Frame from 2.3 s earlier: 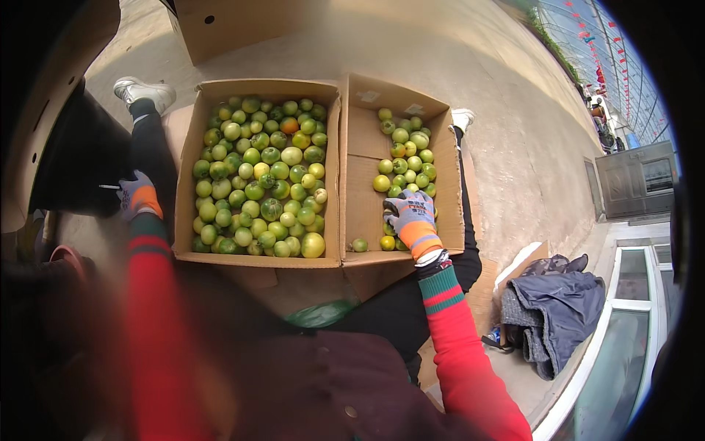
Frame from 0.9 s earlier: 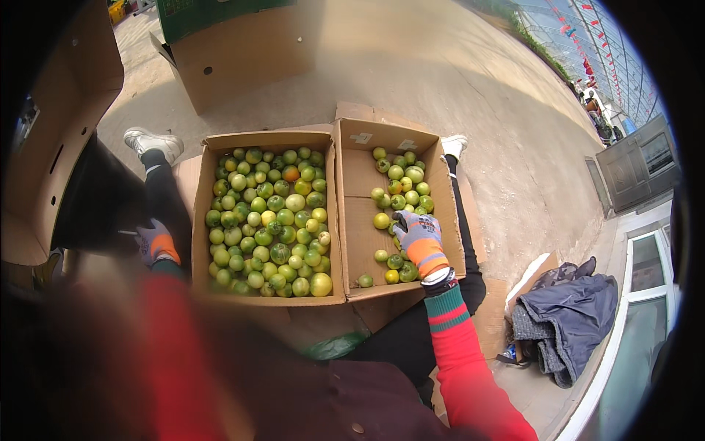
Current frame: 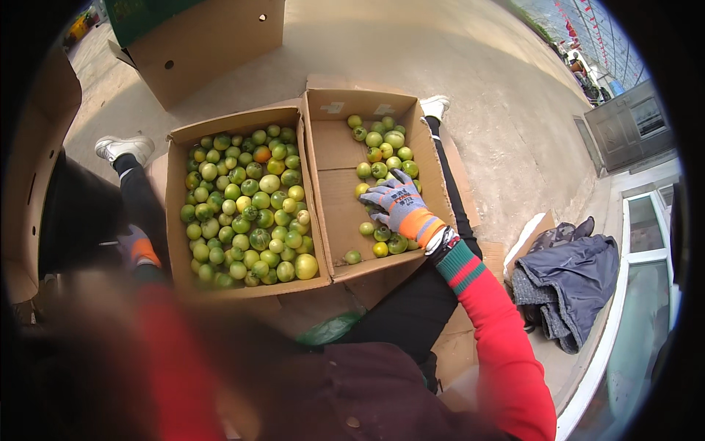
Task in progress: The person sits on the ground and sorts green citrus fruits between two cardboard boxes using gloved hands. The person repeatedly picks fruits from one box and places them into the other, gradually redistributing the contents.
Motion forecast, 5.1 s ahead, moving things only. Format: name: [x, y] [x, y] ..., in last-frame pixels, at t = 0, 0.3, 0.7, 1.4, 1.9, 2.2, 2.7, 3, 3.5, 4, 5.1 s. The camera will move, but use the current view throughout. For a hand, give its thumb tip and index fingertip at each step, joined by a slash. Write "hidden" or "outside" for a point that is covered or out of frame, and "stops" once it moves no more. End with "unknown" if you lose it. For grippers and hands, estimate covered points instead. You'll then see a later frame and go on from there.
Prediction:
right hand: [372, 214]/[362, 197] [372, 207]/[363, 193] [371, 243]/[364, 233] [371, 246]/[357, 250] [293, 239]/[296, 231] [289, 231]/[287, 211] [369, 205]/[363, 190] [332, 214]/[322, 195] [275, 244]/[273, 225] [373, 180]/[380, 166] [368, 179]/[373, 173]

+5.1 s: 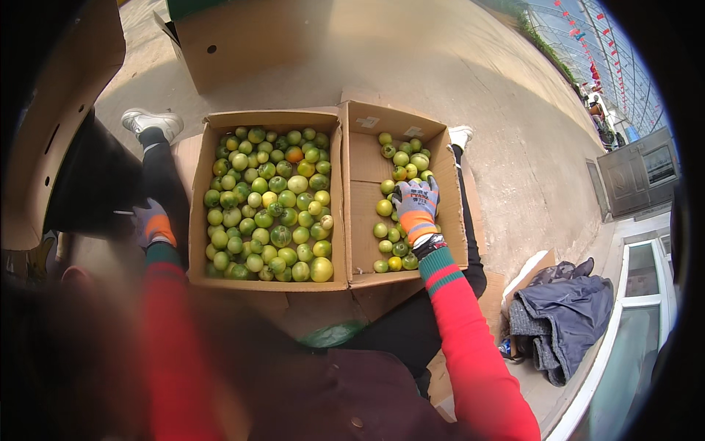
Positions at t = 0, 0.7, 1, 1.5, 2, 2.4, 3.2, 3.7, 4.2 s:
glossy green fruit: [289, 216] [289, 216] [289, 216] [289, 216] [289, 216] [289, 216] [289, 216] [319, 206] [349, 196]
small pale green fruit: hidden hidden hidden hidden hidden [345, 142] [386, 156] [392, 164] [392, 164]
right hand: [395, 197]/[401, 192] [330, 221]/[331, 214] [354, 188]/[362, 168] [385, 179]/[386, 169] [286, 208]/[278, 188] [344, 161]/[350, 136] [383, 155]/[384, 138] [292, 216]/[292, 211] [343, 214]/[355, 182]

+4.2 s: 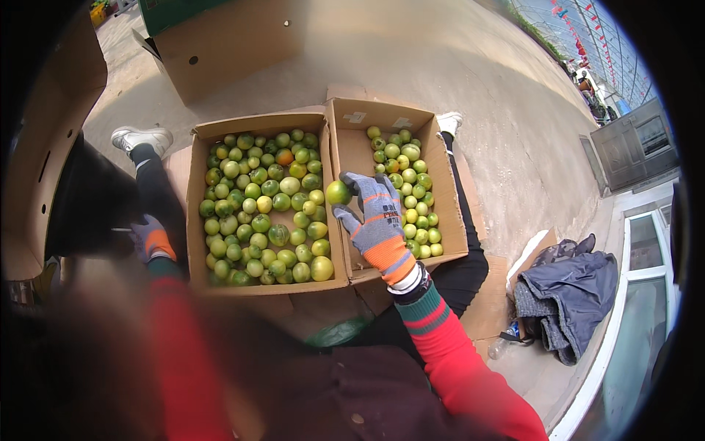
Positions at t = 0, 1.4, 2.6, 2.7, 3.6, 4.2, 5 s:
large dark green striped fruit: [279, 235] hidden [373, 233] [375, 232] hidden hidden hidden
glossy green fruit: [338, 193] [382, 217] hidden hidden hidden hidden hidden
large green fruit: hidden hidden [289, 256] [289, 256] [314, 215] [359, 262] [372, 254]
right hand: [335, 211]/[343, 178] [274, 244]/[273, 217] [376, 243]/[372, 223] [379, 241]/[374, 218] [321, 233]/[315, 196] [373, 256]/[354, 256] [320, 271]/[318, 262]

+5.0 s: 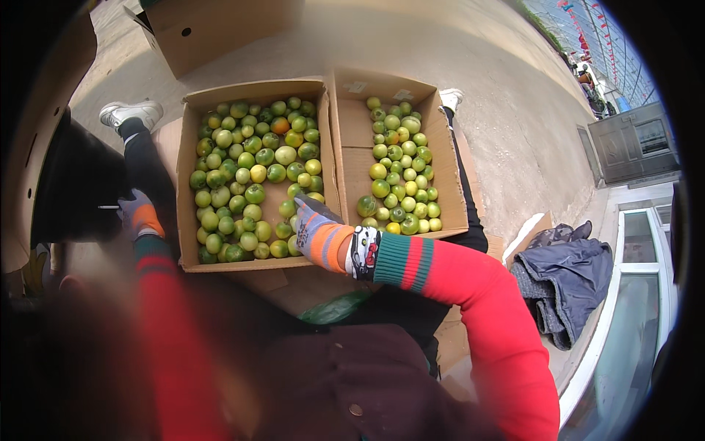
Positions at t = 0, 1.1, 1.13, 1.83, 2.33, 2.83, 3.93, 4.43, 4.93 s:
white cigarette: [108, 206] [97, 211] [105, 206] [91, 269] hidden outside outside [75, 386] hidden
large yellow-green fruit: hidden [350, 198] [352, 199] [353, 215] stops
left hand: [134, 188]/[122, 198] [133, 185]/[123, 196] [130, 186]/[120, 198] [112, 258]/[102, 234] outside [190, 430]/[187, 343] outside outside/[77, 396] [136, 283]/[136, 279]
right hand: [314, 246]/[312, 236] [364, 205]/[361, 182] [358, 206]/[354, 189] [345, 193]/[346, 175] [356, 182]/[358, 168] [360, 177]/[363, 160] [345, 296]/[350, 266] [222, 184]/[217, 162] [283, 168]/[289, 140]

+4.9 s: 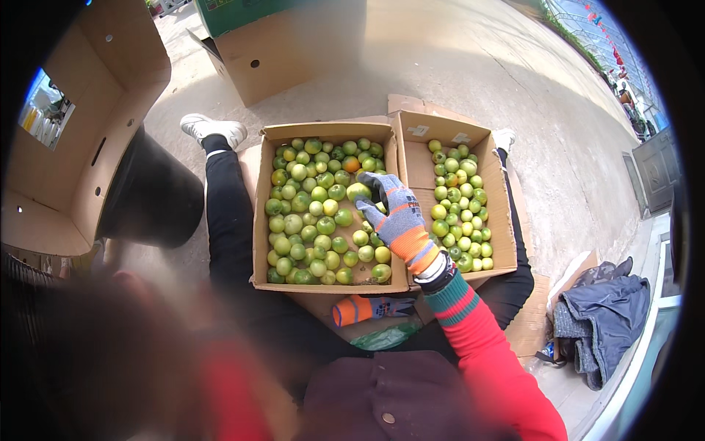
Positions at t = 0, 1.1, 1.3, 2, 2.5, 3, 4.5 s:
green striped fruit: [359, 193] [439, 246] [439, 246] [439, 246] hidden hidden hidden
large pale green fruit: hidden hidden hidden hidden [418, 175] [420, 228] [417, 227]
left hand: [200, 283]/[201, 280] [220, 221]/[203, 222] [216, 224]/[199, 225] [213, 218]/[201, 218] [208, 223]/[195, 223] [214, 219]/[203, 220] [220, 215]/[207, 215]
right hand: [365, 203]/[372, 179] [425, 206]/[425, 190] [324, 217]/[323, 204] [303, 219]/[302, 208] [395, 192]/[412, 166] [412, 236]/[410, 213] [436, 217]/[436, 202]

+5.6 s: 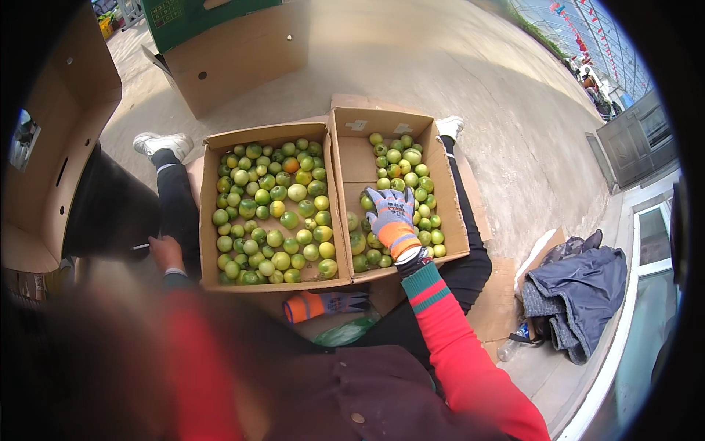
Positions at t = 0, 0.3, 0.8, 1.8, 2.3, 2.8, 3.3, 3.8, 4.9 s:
small yellow fruit: [277, 208] [277, 208] [277, 208] [277, 208] [292, 194] [292, 192] [369, 166] hidden hidden
medium green fruit: [290, 219] [290, 219] [290, 219] [375, 178] [367, 179] [367, 179] hidden hidden hidden
right hand: [369, 213]/[369, 189] [364, 212]/[362, 195] [287, 209]/[285, 194] [369, 184]/[374, 169] [300, 204]/[296, 183] [295, 187]/[295, 159] [371, 169]/[379, 154] [353, 188]/[359, 171] [339, 190]/[339, 171]

